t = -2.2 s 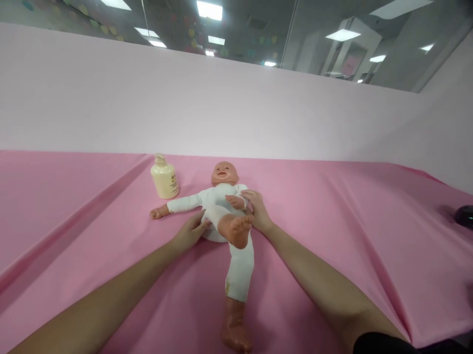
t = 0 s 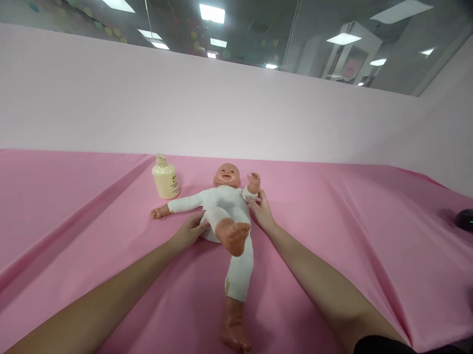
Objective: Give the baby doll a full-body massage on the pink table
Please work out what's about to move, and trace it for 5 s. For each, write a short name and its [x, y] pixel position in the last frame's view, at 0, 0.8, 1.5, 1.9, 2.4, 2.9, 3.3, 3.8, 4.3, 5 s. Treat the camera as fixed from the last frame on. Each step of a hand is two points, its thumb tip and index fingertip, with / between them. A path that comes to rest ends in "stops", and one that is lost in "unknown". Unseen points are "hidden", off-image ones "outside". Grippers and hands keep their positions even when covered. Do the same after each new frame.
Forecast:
right hand: [250, 198]/[251, 191] [244, 205]/[243, 197] [244, 207]/[242, 198] [252, 197]/[254, 191] [244, 208]/[239, 200] [259, 194]/[259, 191] [244, 205]/[239, 199] [259, 194]/[258, 190] [248, 200]/[247, 193] [271, 193]/[257, 189]

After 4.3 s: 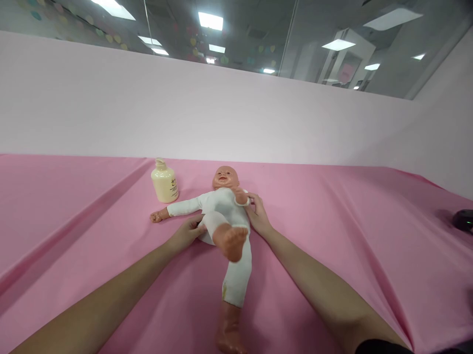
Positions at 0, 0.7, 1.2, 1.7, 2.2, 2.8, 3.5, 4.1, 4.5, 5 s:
right hand: [247, 203]/[246, 196] [270, 195]/[256, 192] unknown

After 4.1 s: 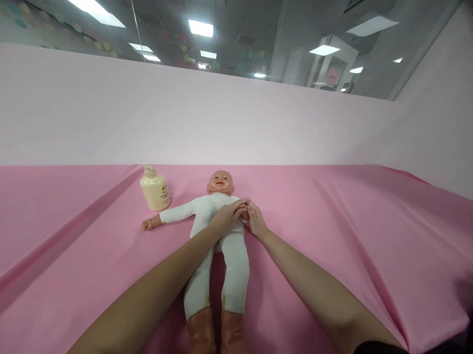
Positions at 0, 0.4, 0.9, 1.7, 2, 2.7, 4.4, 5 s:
left hand: [243, 208]/[251, 201] [240, 203]/[246, 198] [239, 201]/[245, 205] [238, 201]/[240, 197] [240, 204]/[244, 199] [241, 210]/[245, 198] [184, 196]/[182, 191] [222, 204]/[218, 203]
right hand: [249, 203]/[239, 205] [241, 208]/[240, 201] [240, 208]/[238, 209] [241, 207]/[239, 199] [246, 202]/[240, 204] [243, 205]/[240, 202] [247, 206]/[251, 189] [233, 216]/[226, 208]

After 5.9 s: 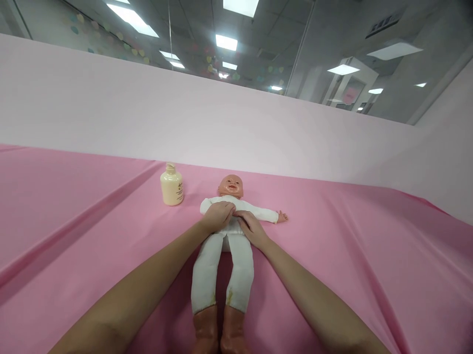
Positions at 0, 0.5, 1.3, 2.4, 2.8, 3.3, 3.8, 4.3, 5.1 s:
left hand: [232, 210]/[234, 212] [211, 199]/[213, 201] [184, 211]/[182, 215] outside/[224, 302] outside/[225, 295] [211, 331]/[222, 291] [217, 325]/[226, 282] [219, 320]/[227, 281] [216, 313]/[225, 278]
right hand: [241, 221]/[234, 214] [241, 219]/[233, 219] [245, 227]/[237, 220] [236, 315]/[224, 309] [239, 314]/[223, 300] [237, 322]/[226, 291] [225, 352]/[217, 305] outside/[221, 307] [224, 335]/[215, 301]

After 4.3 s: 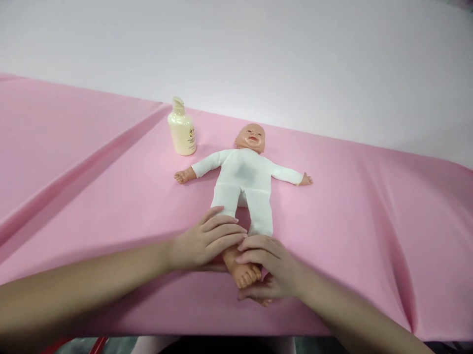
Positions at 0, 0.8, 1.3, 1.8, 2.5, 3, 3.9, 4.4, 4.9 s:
left hand: [235, 269]/[244, 238] [232, 264]/[243, 235] [229, 260]/[245, 256] [229, 273]/[238, 265] [224, 294]/[232, 282] [232, 291]/[233, 298] [232, 299]/[251, 316] [233, 254]/[241, 243] [230, 277]/[237, 258]
right hand: [240, 306]/[238, 261] [240, 282]/[233, 255] [246, 274]/[239, 258] [243, 285]/[243, 274] [247, 270]/[240, 265] [241, 271]/[232, 253] unknown

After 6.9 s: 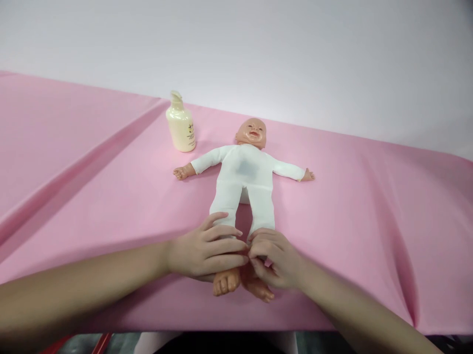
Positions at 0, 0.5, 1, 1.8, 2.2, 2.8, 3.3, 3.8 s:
left hand: [232, 275]/[242, 261] [229, 298]/[242, 262] [226, 304]/[241, 300] [233, 263]/[237, 262] [230, 289]/[240, 271] [238, 290]/[240, 288] [233, 284]/[227, 288] [235, 293]/[244, 280]
right hand: [254, 257]/[251, 262] [244, 267]/[248, 269] [238, 274]/[236, 270] [242, 274]/[241, 274] [245, 269]/[245, 273] [247, 272]/[247, 274] [247, 270]/[248, 275] [246, 278]/[243, 276]

